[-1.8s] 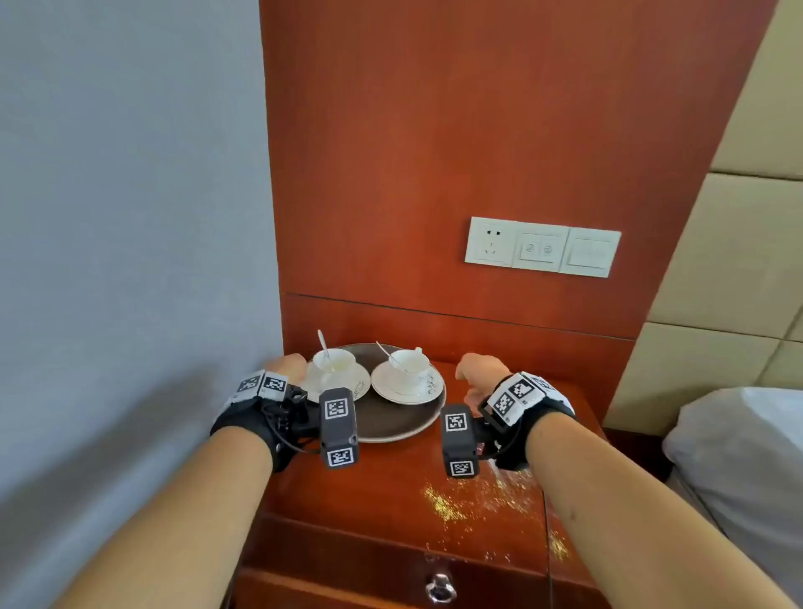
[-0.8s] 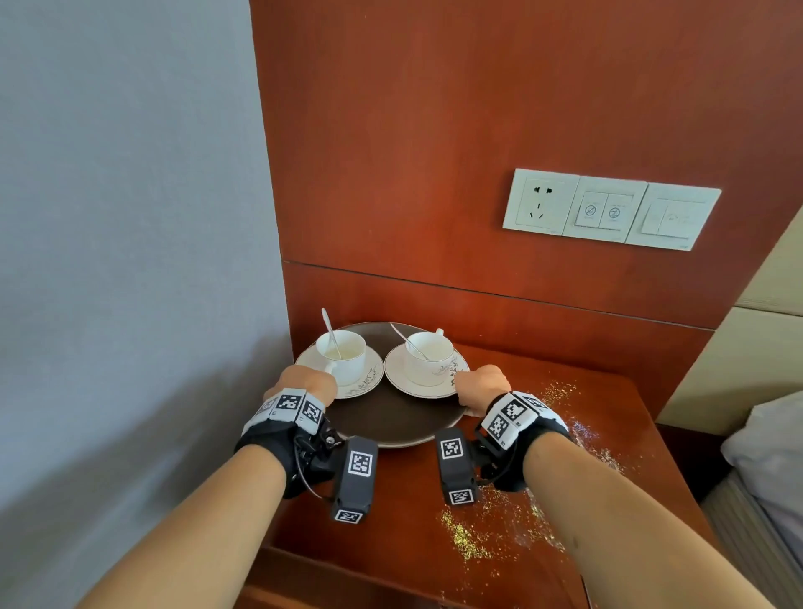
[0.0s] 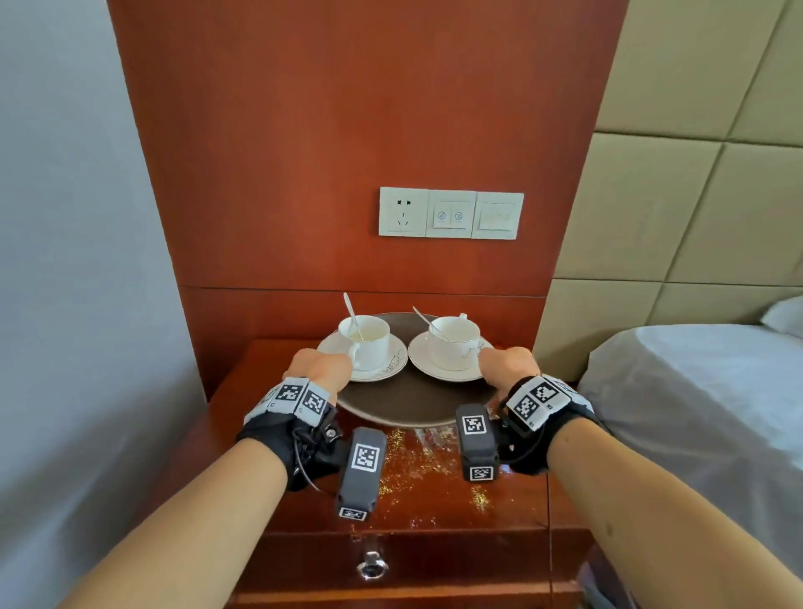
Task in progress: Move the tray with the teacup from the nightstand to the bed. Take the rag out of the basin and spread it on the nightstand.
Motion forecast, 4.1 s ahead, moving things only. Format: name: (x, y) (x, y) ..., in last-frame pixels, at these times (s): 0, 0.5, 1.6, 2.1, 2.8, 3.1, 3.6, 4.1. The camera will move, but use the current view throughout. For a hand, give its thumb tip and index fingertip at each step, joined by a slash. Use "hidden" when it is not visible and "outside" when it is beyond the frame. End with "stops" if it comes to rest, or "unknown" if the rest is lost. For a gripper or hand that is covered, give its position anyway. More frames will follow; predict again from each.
round brown tray with white teacups and saucers: (408, 367) (646, 392) outside outside outside outside outside outside
left hand: (337, 372)/(330, 374) (558, 382)/(541, 374) outside outside outside outside (651, 380)/(652, 393) (410, 380)/(403, 386)
right hand: (488, 356)/(494, 365) (768, 407)/(762, 418) outside outside outside outside (762, 429)/(759, 442) (550, 401)/(541, 410)

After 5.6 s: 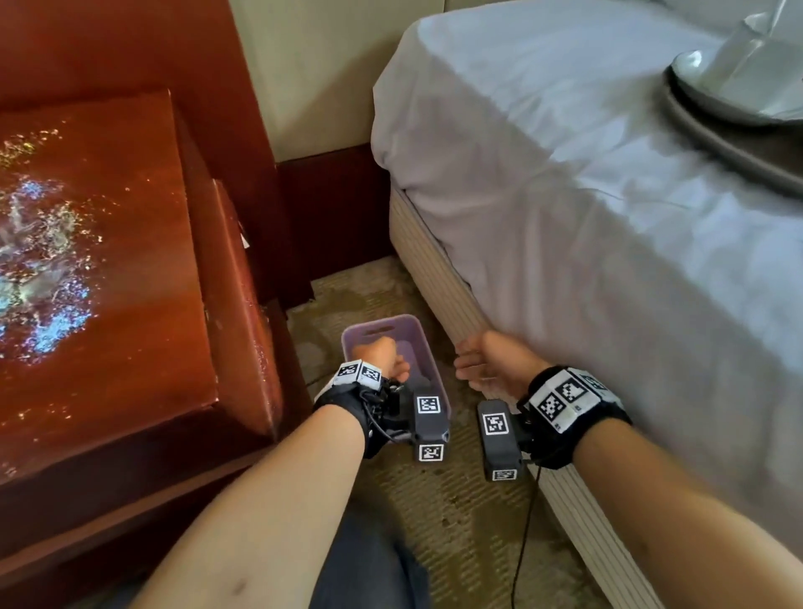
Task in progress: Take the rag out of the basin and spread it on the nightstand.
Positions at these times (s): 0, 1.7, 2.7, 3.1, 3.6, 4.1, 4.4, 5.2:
gray-blue cloth rag: (410, 374) (431, 343) (320, 45) (19, 12) outside outside outside outside
left hand: (389, 347)/(397, 350) (405, 339)/(409, 340) unknown
right hand: (462, 350)/(455, 353) (410, 312)/(401, 333) unknown

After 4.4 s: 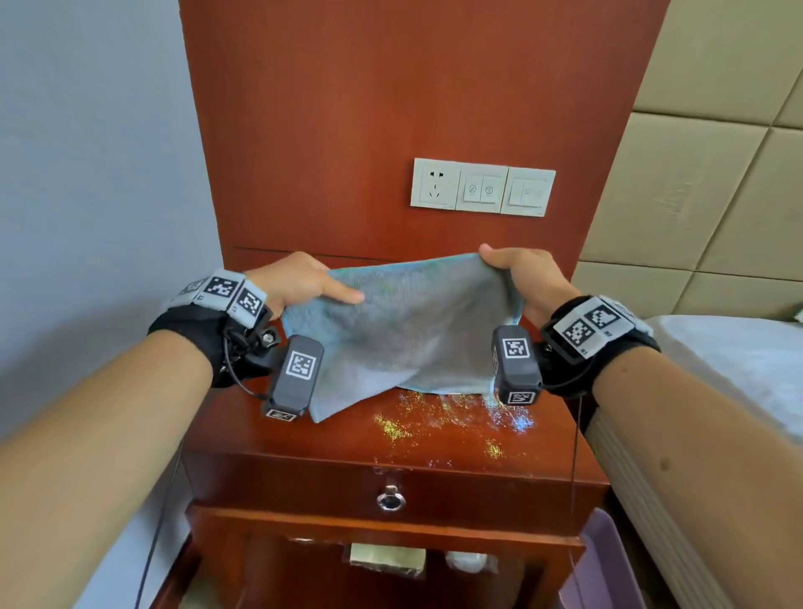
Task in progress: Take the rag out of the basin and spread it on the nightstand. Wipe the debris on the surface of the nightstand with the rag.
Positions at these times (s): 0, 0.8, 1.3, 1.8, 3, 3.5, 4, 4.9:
gray-blue cloth rag: (401, 329) (401, 410) (396, 410) (398, 429) (484, 437) (475, 416) (464, 388) (451, 342)
left hand: (365, 307)/(346, 308) (390, 381)/(372, 369) (390, 417)/(378, 386) (396, 438)/(383, 403) (476, 489)/(475, 419) (479, 426)/(464, 404) (462, 396)/(454, 375) (450, 345)/(445, 330)
right hand: (475, 250)/(479, 262) (419, 366)/(418, 354) (396, 417)/(403, 386) (399, 436)/(405, 401) (475, 488)/(485, 412) (478, 423)/(484, 396) (465, 395)/(472, 380) (450, 345)/(456, 338)

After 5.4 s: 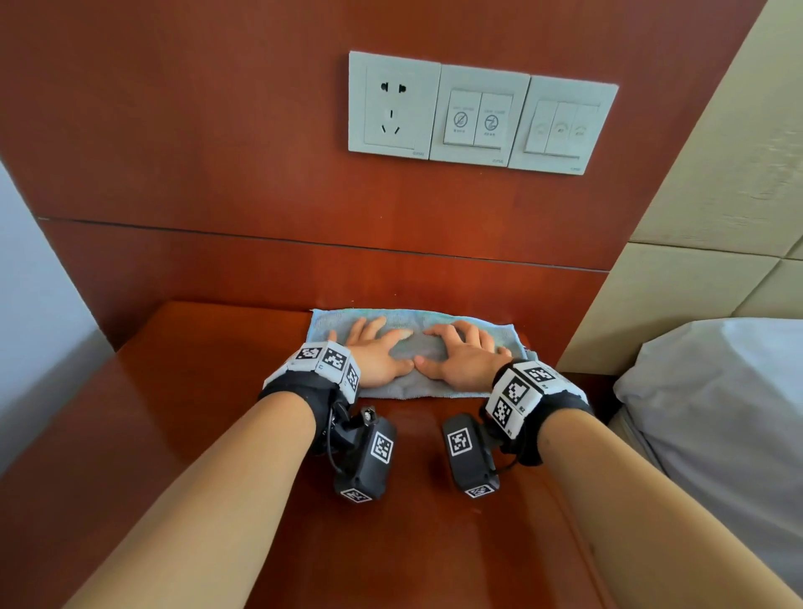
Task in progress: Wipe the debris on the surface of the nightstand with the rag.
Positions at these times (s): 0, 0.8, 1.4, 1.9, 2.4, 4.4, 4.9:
gray-blue cloth rag: (415, 350) (416, 456) (433, 446) (438, 417) (441, 349) (264, 377) (256, 408)
left hand: (412, 361)/(408, 331) (397, 427)/(368, 432) (401, 421)/(381, 404) (430, 432)/(397, 411) (426, 357)/(409, 345) (196, 352)/(177, 379) (209, 406)/(191, 398)
right hand: (414, 357)/(428, 332) (430, 435)/(448, 434) (460, 419)/(485, 416) (454, 418)/(490, 391) (452, 347)/(480, 334) (300, 328)/(318, 329) (289, 410)/(302, 395)

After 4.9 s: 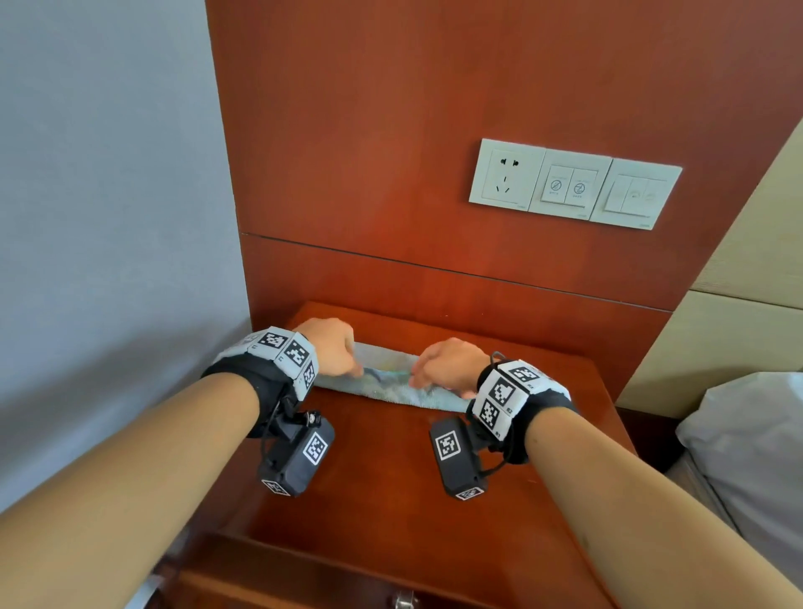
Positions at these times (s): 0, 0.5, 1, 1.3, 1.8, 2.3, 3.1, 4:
gray-blue cloth rag: (389, 377) (367, 342) (373, 320) (406, 326) (494, 341) (536, 368) (552, 474) (558, 518)
left hand: (360, 369)/(344, 364) (341, 348)/(328, 332) (353, 317)/(339, 301) (385, 329)/(371, 311) unknown
right hand: (415, 379)/(418, 374) (385, 357)/(382, 347) (394, 331)/(393, 322) (428, 339)/(425, 327) (518, 357)/(512, 342) (559, 390)/(551, 369) (584, 508)/(576, 468) (592, 538)/(584, 484)

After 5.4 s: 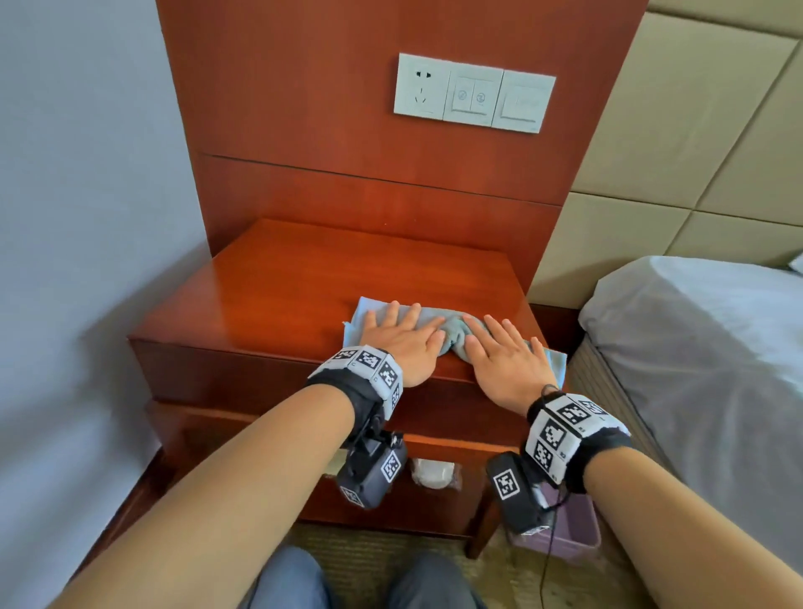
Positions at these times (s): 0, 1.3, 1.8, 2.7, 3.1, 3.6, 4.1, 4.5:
gray-blue cloth rag: (452, 334) (275, 298) (285, 270) (308, 233) (335, 237) (459, 255) (505, 261) (502, 259)
left hand: (439, 330)/(442, 311) (252, 293)/(256, 283) (268, 266)/(270, 257) (296, 229)/(292, 226) (325, 236)/(319, 228) (453, 250)/(444, 243) (500, 255)/(491, 249) (495, 259)/(485, 263)
right hand: (473, 342)/(465, 321) (285, 300)/(293, 285) (293, 268)/(300, 259) (316, 233)/(322, 228) (343, 236)/(345, 231) (467, 255)/(466, 249) (519, 262)/(515, 254) (511, 255)/(511, 234)

